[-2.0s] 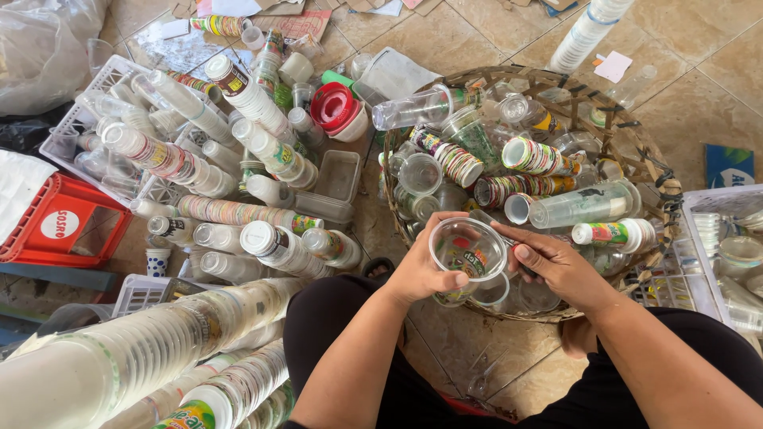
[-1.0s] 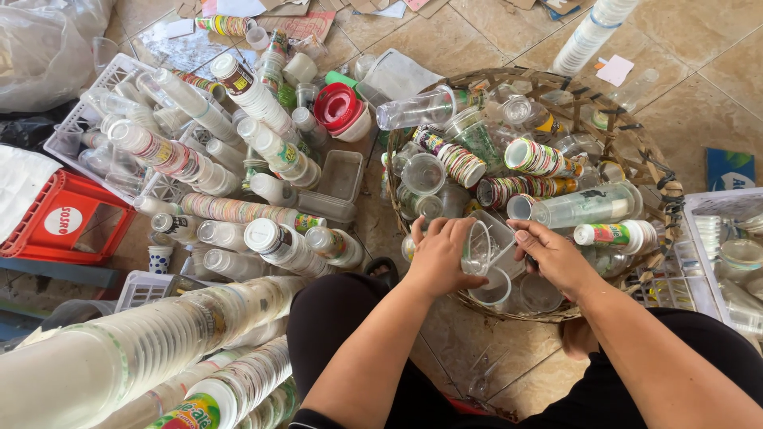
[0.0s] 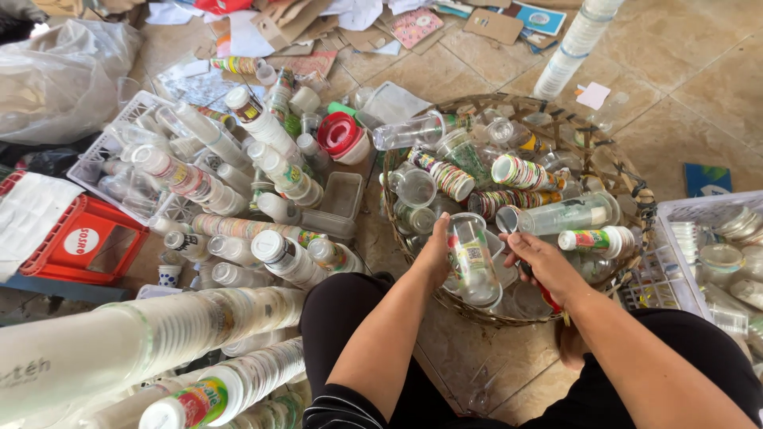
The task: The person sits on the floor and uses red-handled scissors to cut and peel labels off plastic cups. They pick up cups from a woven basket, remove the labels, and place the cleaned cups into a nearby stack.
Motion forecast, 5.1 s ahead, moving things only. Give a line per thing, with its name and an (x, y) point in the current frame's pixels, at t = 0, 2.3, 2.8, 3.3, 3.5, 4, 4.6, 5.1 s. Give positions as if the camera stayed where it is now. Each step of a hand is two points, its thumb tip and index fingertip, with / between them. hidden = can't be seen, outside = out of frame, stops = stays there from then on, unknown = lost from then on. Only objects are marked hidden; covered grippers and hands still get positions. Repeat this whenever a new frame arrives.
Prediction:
clear cup with green and yellow tea logo: (473, 259) (334, 303) (329, 287) (333, 255) (308, 227) (237, 201) (274, 184) (277, 182)
red-handled cutter: (542, 286) (535, 230) (520, 259) (523, 285) (531, 285) (555, 285) (562, 294) (559, 292)
left hand: (455, 204)/(453, 233) (368, 302)/(322, 292) (362, 288)/(324, 281) (363, 254)/(331, 247) (335, 220)/(302, 225) (265, 194)/(230, 211) (294, 202)/(271, 179) (339, 185)/(317, 163)
right hand: (514, 234)/(504, 238) (518, 183)/(504, 176) (510, 227)/(492, 231) (509, 266)/(490, 264) (521, 274)/(502, 271) (553, 297)/(528, 294) (562, 314)/(538, 304) (540, 276)/(534, 266)

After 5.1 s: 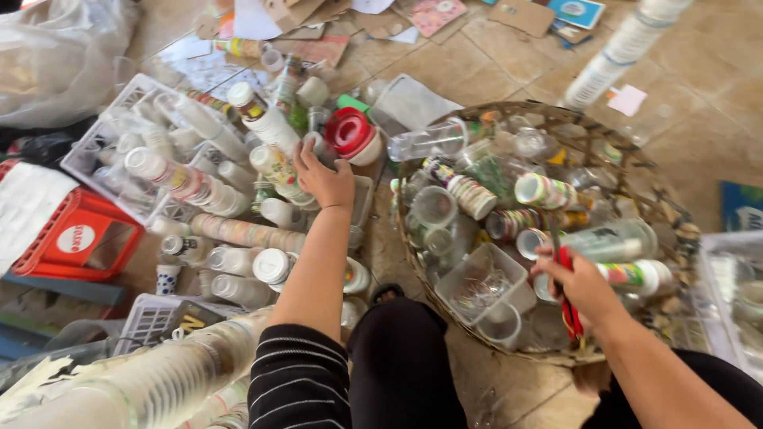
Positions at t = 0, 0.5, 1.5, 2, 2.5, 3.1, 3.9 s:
red-handled cutter: (564, 280) (673, 243) (683, 240) (677, 245) (638, 244) (728, 249) (665, 264)
clear cup with red lettering: hidden (564, 272) (568, 256) (547, 217) (551, 202) (496, 152) (530, 197)
green and yellow patterned cup: hidden hidden hidden (565, 222) (576, 211) (633, 183) (610, 214)
clear cup with orange floral print: hidden hidden hidden (603, 229) (611, 215) (689, 216) (642, 244)
left hand: (339, 163)/(316, 139) (493, 213)/(495, 189) (553, 262)/(527, 241) (499, 202)/(485, 197) (507, 167)/(494, 179) (444, 145)/(449, 150) (487, 166)/(503, 187)
right hand: (546, 263)/(539, 253) (670, 214)/(666, 206) (678, 212)/(673, 203) (659, 216)/(657, 214) (608, 224)/(620, 232) (697, 228)/(706, 230) (649, 241)/(653, 248)

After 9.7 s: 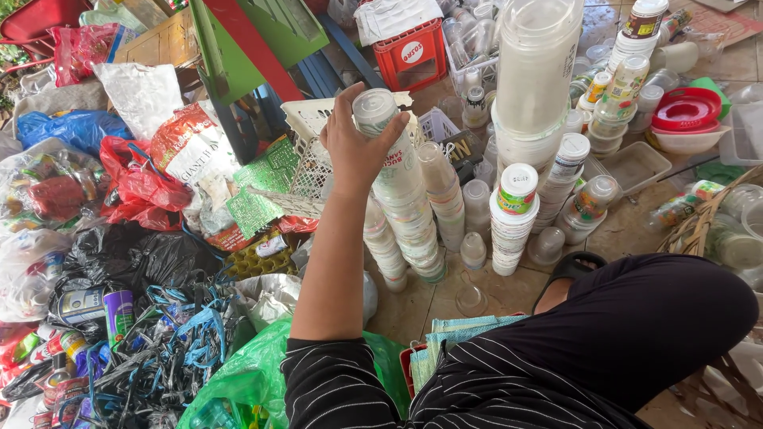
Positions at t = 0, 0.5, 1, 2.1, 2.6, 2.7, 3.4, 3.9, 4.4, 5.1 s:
left hand: (409, 115)/(360, 86) (418, 190)/(364, 155) outside outside outside outside outside outside outside outside

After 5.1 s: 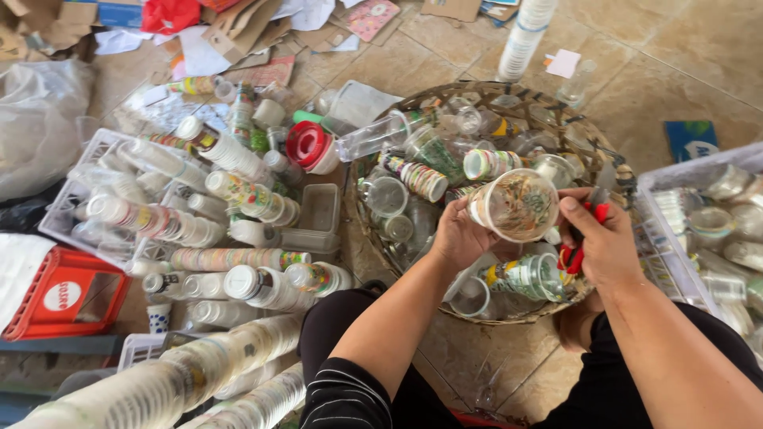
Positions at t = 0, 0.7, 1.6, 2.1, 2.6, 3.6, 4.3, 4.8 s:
red-handled cutter: (589, 220) (568, 218) (562, 220) (558, 222) (564, 215) (557, 223) (556, 224) (513, 229)
clear cup with orange floral print: (510, 205) (493, 204) (489, 204) (492, 206) (496, 202) (497, 225) (476, 249) (464, 238)
left hand: (466, 200)/(493, 193) (440, 195)/(461, 188) (446, 200)/(465, 212) (454, 200)/(475, 209) (452, 199)/(471, 210) (478, 256)/(472, 176) (476, 224)/(487, 228) (462, 202)/(480, 221)
right hand: (568, 204)/(561, 199) (549, 201)/(545, 193) (543, 202)/(538, 198) (536, 209)/(536, 203) (534, 212)/(540, 192) (543, 223)/(536, 197) (513, 219)/(525, 206) (505, 228)/(502, 191)

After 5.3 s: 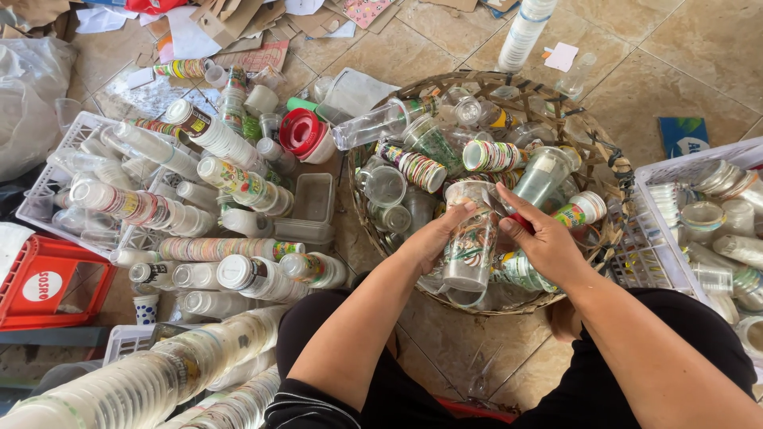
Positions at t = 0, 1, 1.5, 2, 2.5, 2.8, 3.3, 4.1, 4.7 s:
red-handled cutter: (517, 220) (534, 236) (525, 218) (519, 213) (518, 211) (507, 217) (517, 212) (507, 214) (519, 227)
left hand: (474, 204)/(484, 222) (478, 202)/(477, 202) (469, 204)/(469, 199) (498, 213)/(478, 205) (494, 218)/(474, 209) (472, 201)/(466, 200) (468, 204)/(458, 193) (456, 200)/(458, 188) (468, 208)/(452, 188)
right hand: (500, 223)/(496, 189) (527, 203)/(517, 183) (526, 209)/(513, 183) (512, 214)/(510, 175) (506, 212)/(497, 184) (502, 217)/(491, 192) (510, 206)/(501, 181) (507, 207)/(496, 185) (514, 196)/(504, 174)

